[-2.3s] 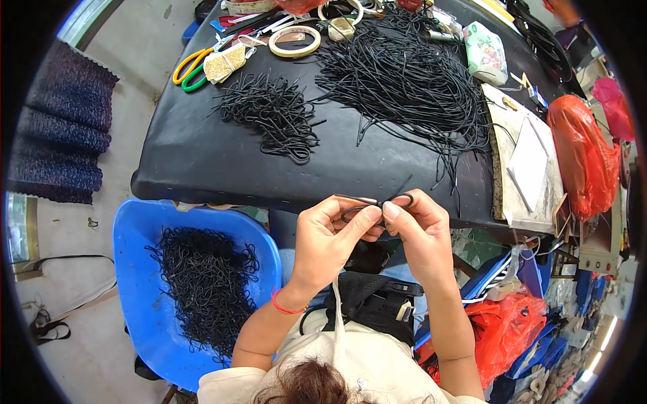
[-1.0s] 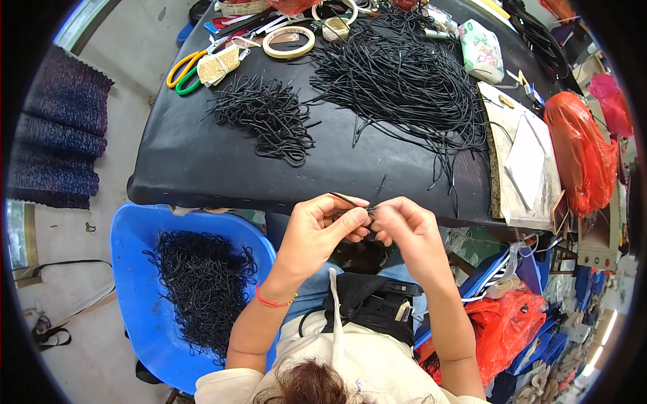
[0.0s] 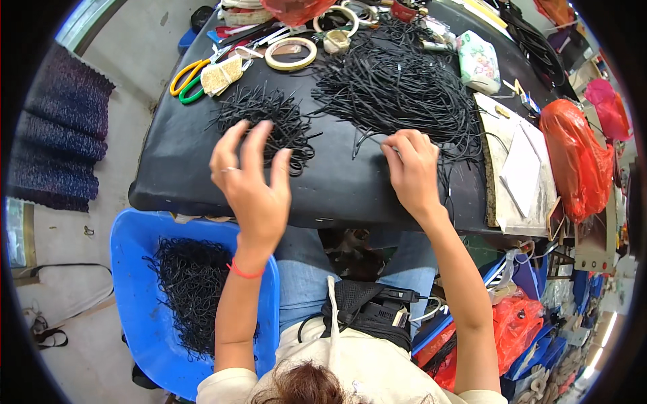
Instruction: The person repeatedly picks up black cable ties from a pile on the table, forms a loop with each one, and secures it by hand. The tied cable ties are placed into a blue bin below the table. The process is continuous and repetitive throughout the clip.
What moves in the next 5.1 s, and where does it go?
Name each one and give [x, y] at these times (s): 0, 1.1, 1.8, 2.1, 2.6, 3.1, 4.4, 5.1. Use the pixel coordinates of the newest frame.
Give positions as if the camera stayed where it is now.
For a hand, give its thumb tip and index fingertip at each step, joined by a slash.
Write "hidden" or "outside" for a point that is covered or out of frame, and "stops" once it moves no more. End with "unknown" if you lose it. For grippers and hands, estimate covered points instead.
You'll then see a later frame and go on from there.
black cord tie: [384, 144] [327, 209] [389, 242] [355, 221] [358, 230] [358, 227] [373, 245] [365, 235]
left hand: [290, 154]/[273, 129] [316, 190]/[328, 188] [372, 246]/[378, 238] [349, 229]/[354, 218] [347, 239]/[350, 225] [356, 240]/[356, 227] [366, 260]/[372, 254] [359, 242]/[364, 242]
right hand: [388, 152]/[389, 147] [374, 213]/[373, 200] [395, 217]/[388, 210] [376, 240]/[364, 230] [354, 255]/[357, 241] [358, 233]/[374, 220] [379, 220]/[379, 234] [373, 244]/[369, 235]

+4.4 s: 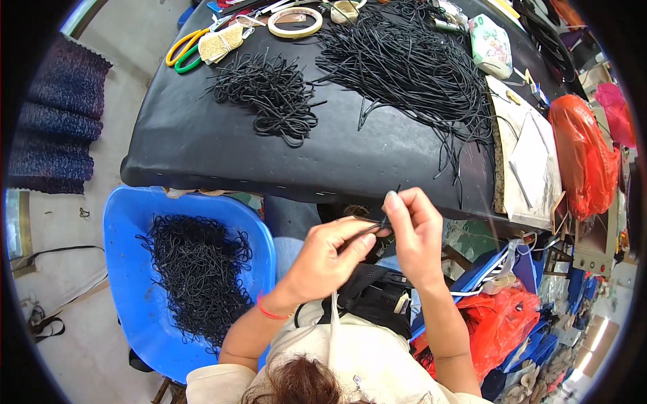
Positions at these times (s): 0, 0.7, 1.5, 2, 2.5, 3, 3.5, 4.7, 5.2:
black cord tie: [380, 223] [372, 212] [380, 223] [372, 207] [402, 220] [430, 210] [422, 205] [349, 176] hidden
left hand: [372, 239]/[378, 233] [365, 218]/[370, 219] [377, 224]/[385, 222] [366, 209]/[374, 204] [399, 228]/[399, 224] [426, 220]/[418, 219] [422, 213]/[416, 217] [349, 176]/[347, 182] [311, 129]/[300, 100]
right hand: [389, 196]/[387, 211] [381, 221]/[376, 212] [391, 203]/[378, 202] [410, 179]/[399, 179] [414, 209]/[409, 216] [448, 208]/[439, 207] [436, 212]/[423, 211] [397, 175]/[394, 175] [428, 112]/[431, 106]

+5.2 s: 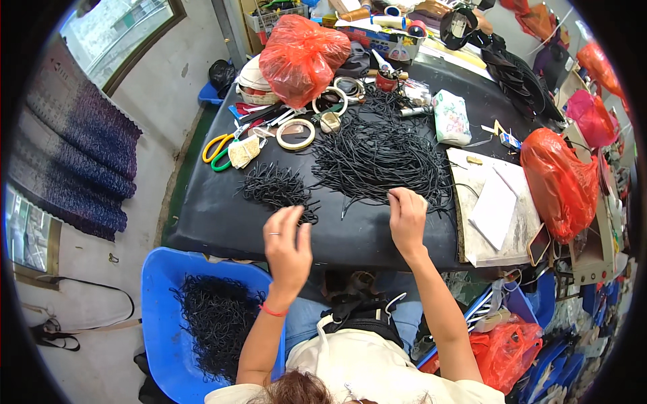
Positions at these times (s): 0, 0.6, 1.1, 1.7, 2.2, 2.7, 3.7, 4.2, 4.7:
black cord tie: [390, 196] [346, 227] [330, 236] [345, 260] [342, 252] [344, 246] [339, 266] [353, 264] [359, 262]
left hand: [308, 224]/[299, 208] [344, 247]/[350, 244] [328, 239]/[333, 237] [338, 261]/[342, 260] [334, 253]/[338, 244] [337, 252]/[336, 244] [343, 273]/[337, 251] [351, 270]/[351, 263] [353, 269]/[355, 261]
right hand: [390, 199]/[391, 195] [375, 231]/[376, 222] [357, 251]/[356, 242] [368, 259]/[360, 251] [351, 268]/[343, 259] [348, 254]/[353, 255] [347, 260]/[348, 260] [356, 243]/[355, 248] [365, 239]/[363, 244]

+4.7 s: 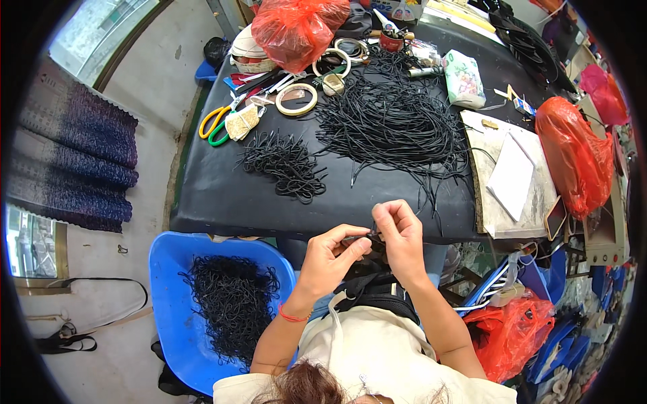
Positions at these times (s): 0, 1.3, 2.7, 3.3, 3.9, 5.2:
black cord tie: [372, 235] [363, 224] [361, 216] [368, 222] [372, 229] [352, 224]
left hand: [365, 244]/[368, 234] [357, 224]/[361, 230] [354, 218]/[361, 215] [362, 223]/[366, 228] [363, 230]/[365, 224] [343, 235]/[346, 230]
right hand: [378, 209]/[376, 215] [371, 231]/[366, 226] [387, 208]/[379, 204] [377, 228]/[372, 227] [373, 206]/[373, 209] [376, 222]/[362, 212]

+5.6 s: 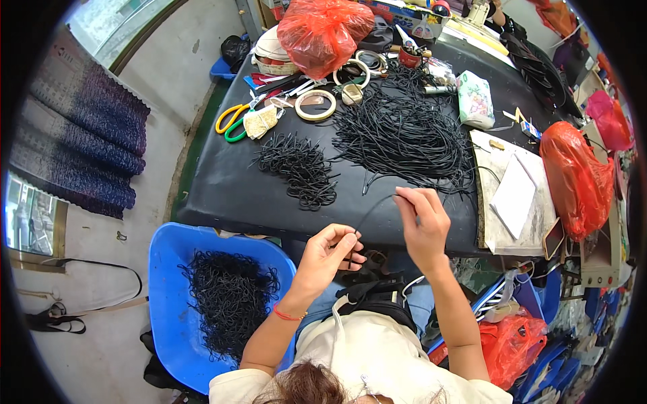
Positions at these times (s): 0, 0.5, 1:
black cord tie: [359, 224] [345, 220] [335, 233]
left hand: [351, 236]/[356, 235] [342, 222]/[349, 217] [330, 217]/[336, 215]
right hand: [396, 204]/[396, 194] [360, 231]/[357, 222] [372, 233]/[369, 224]

